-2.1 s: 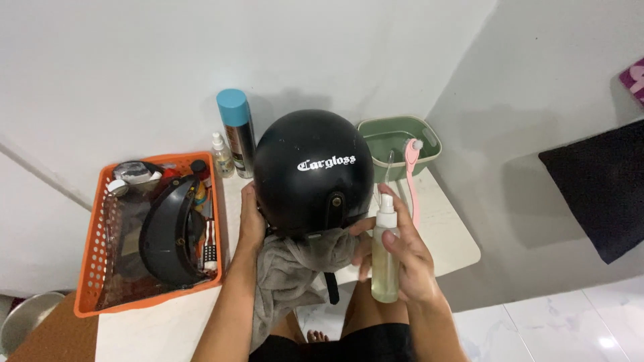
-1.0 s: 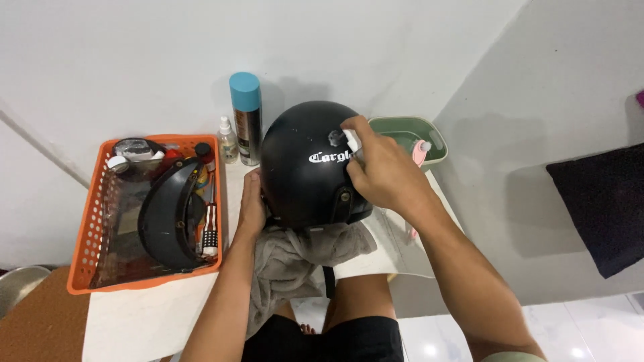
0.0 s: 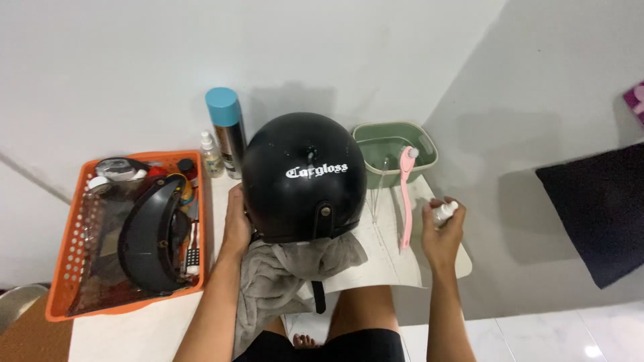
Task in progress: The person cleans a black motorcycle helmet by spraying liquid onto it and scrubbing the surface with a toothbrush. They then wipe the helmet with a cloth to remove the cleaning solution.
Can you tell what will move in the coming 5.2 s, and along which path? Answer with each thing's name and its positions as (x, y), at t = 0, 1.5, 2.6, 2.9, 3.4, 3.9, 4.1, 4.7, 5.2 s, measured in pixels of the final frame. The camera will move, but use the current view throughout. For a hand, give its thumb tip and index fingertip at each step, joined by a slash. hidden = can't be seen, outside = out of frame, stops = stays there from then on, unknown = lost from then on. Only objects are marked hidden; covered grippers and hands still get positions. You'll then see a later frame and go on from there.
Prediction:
clear toothbrush: (379, 190) (334, 224) (343, 183) (337, 213) (320, 234) (308, 220) (305, 220) (357, 175) (373, 183)
right hand: (426, 207)/(447, 200) (349, 231)/(336, 222) (358, 195)/(349, 187) (355, 226)/(344, 224) (341, 235)/(328, 236) (327, 221)/(323, 219) (318, 220)/(313, 220) (369, 184)/(365, 181) (383, 198)/(382, 193)

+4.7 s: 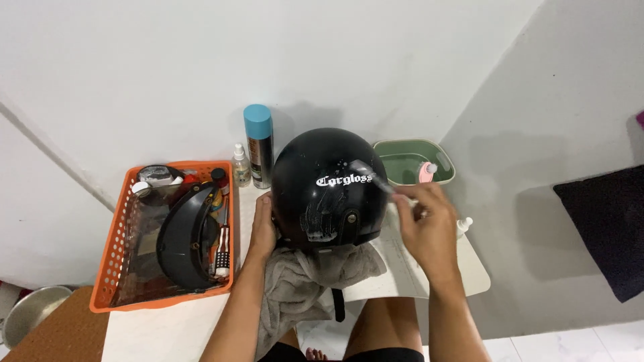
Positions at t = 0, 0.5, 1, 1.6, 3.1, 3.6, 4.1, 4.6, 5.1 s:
clear toothbrush: (384, 186) (398, 195) (394, 180) hidden (356, 194) (368, 210) (344, 222) (332, 222) (347, 229)
right hand: (396, 196)/(391, 193) (407, 210)/(406, 205) (404, 193)/(402, 187) (400, 149)/(399, 152) (370, 208)/(361, 208) (383, 218)/(374, 218) (359, 231)/(351, 225) (348, 226)/(341, 221) (362, 237)/(355, 230)

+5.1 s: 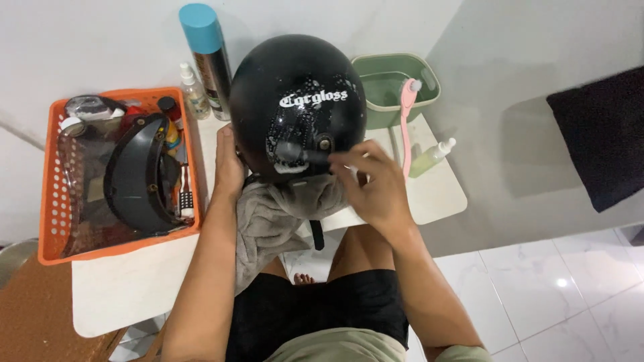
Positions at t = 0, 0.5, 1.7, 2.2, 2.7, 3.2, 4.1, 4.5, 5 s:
clear toothbrush: (318, 157) (368, 129) (364, 173) (377, 163) (358, 172) (353, 171) (364, 170) (363, 175) (369, 156)
right hand: (336, 165)/(327, 158) (373, 140)/(371, 130) (368, 176)/(365, 176) (363, 176)/(370, 170) (337, 173)/(346, 173) (340, 173)/(347, 164) (368, 185)/(365, 185) (364, 189)/(363, 196) (372, 168)/(369, 171)

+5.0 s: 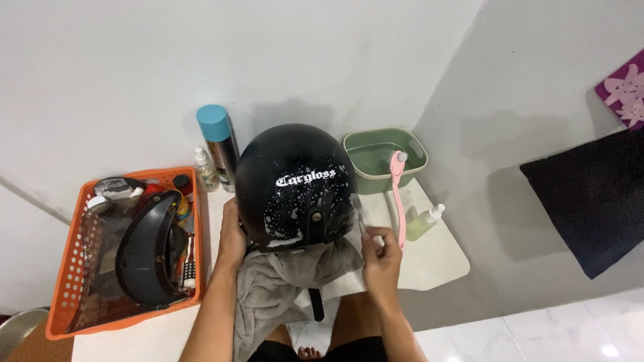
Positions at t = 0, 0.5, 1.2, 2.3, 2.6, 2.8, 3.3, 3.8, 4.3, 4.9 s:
clear toothbrush: (362, 223) (337, 219) (298, 243) (335, 186) (338, 207) (352, 203) (303, 212) (291, 240) (329, 219) (339, 214)
right hand: (365, 234)/(363, 237) (344, 223)/(335, 225) (309, 232)/(306, 237) (356, 200)/(346, 194) (360, 220)/(347, 220) (354, 209)/(348, 202) (321, 217)/(313, 216) (307, 232)/(307, 241) (342, 230)/(334, 224) (359, 221)/(355, 213)

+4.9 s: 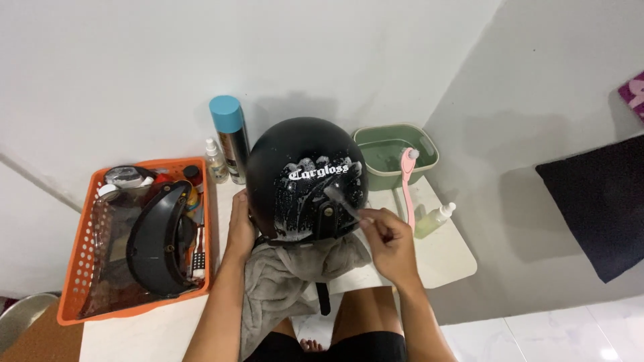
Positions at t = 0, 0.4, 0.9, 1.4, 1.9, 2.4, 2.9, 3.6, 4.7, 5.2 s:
clear toothbrush: (350, 209) (378, 215) (371, 229) (363, 235) (367, 224) (364, 221) (358, 215) (371, 196) (332, 190) (311, 189)
right hand: (370, 217)/(366, 208) (382, 225)/(379, 217) (374, 245)/(372, 234) (368, 250)/(361, 241) (368, 239)/(363, 234) (368, 236)/(366, 238) (364, 227)/(363, 230) (377, 209)/(373, 212) (339, 201)/(339, 202) (327, 210)/(331, 211)

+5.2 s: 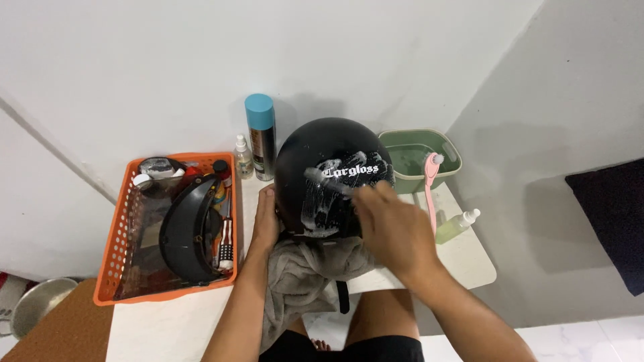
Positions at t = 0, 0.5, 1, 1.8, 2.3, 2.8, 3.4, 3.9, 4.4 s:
clear toothbrush: (340, 187) (324, 200) (334, 215) (377, 200) (379, 197) (393, 189) (401, 201) (401, 217) (395, 214)
right hand: (356, 209)/(358, 209) (346, 213)/(339, 216) (348, 219)/(343, 221) (398, 212)/(389, 207) (402, 209)/(393, 205) (406, 204)/(401, 199) (412, 212)/(409, 212) (406, 224)/(402, 229) (400, 227)/(399, 230)

